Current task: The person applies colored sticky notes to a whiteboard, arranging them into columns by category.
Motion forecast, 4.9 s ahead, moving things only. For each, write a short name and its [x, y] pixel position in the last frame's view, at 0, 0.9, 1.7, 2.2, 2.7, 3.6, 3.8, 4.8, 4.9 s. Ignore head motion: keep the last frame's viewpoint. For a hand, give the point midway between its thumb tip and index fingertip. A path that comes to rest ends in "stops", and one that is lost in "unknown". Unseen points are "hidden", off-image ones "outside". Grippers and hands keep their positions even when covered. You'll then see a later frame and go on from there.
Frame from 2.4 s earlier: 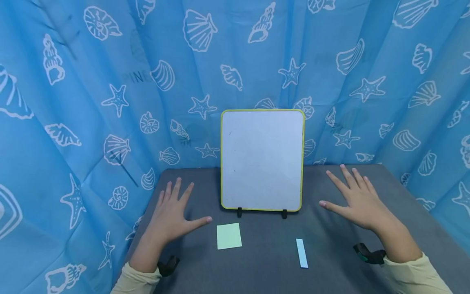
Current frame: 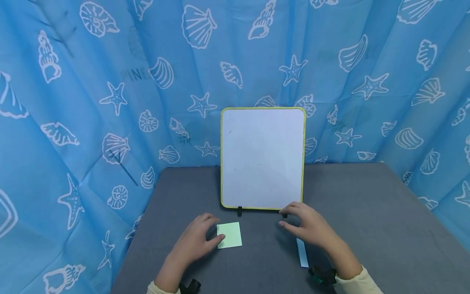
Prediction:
left hand: [227, 229] [230, 235] [232, 239] [232, 240] [231, 241] [231, 243] [231, 243] [230, 238] [230, 238]
right hand: [284, 220] [262, 228] [243, 238] [239, 240] [238, 243] [239, 244] [239, 243] [239, 237] [239, 237]

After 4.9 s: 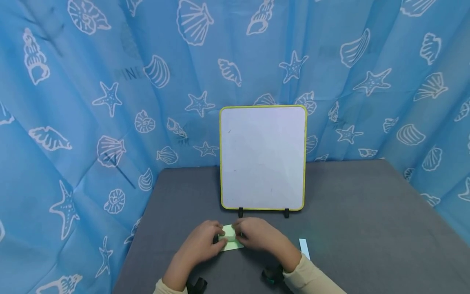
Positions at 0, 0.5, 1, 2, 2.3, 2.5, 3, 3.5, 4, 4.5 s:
light green sticky note: [229, 234] [228, 232] [230, 232] [231, 232] [231, 231] [231, 231] [231, 230] [231, 227] [232, 223] [236, 217]
left hand: [231, 240] [232, 241] [233, 234] [237, 250] stops
right hand: [240, 239] [241, 240] [242, 236] [239, 235] [239, 234] [239, 235] [239, 234] [241, 230] [245, 223] [249, 217]

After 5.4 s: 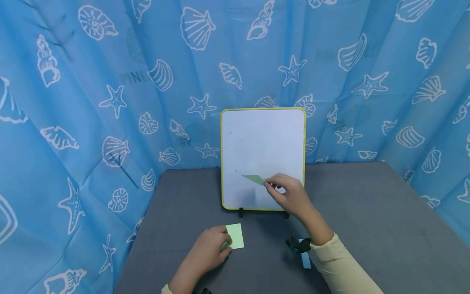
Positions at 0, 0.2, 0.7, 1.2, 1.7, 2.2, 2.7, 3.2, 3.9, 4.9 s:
light green sticky note: [255, 180] [262, 172] [272, 161] [280, 148] [285, 133] [282, 134] [282, 137] stops
left hand: [237, 248] [236, 248] [236, 248] [237, 242] [247, 227] [261, 218] [275, 185] [282, 152] [278, 142] [277, 146]
right hand: [269, 186] [276, 178] [287, 165] [295, 151] [299, 138] [297, 140] [295, 145] [294, 147] [292, 149] [284, 137]

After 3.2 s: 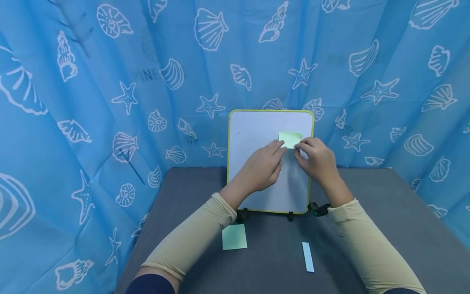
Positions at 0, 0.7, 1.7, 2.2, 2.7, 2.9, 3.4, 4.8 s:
left hand: [290, 154] [286, 144] [284, 148] [284, 147] [284, 148] [284, 147] [287, 153] [247, 212]
right hand: [301, 150] [299, 151] [292, 140] [296, 140] [306, 141] [306, 142] [304, 152] [255, 206]

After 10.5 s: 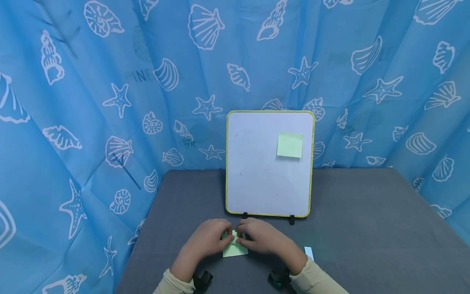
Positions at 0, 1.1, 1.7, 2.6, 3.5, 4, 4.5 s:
light green sticky note: [235, 237] [236, 234] [235, 233] [236, 232] [246, 221] [260, 206] [269, 196]
left hand: [237, 238] [239, 230] [237, 243] [238, 254] stops
right hand: [239, 240] [244, 236] [245, 235] [245, 235] [259, 222] [270, 208] [281, 199]

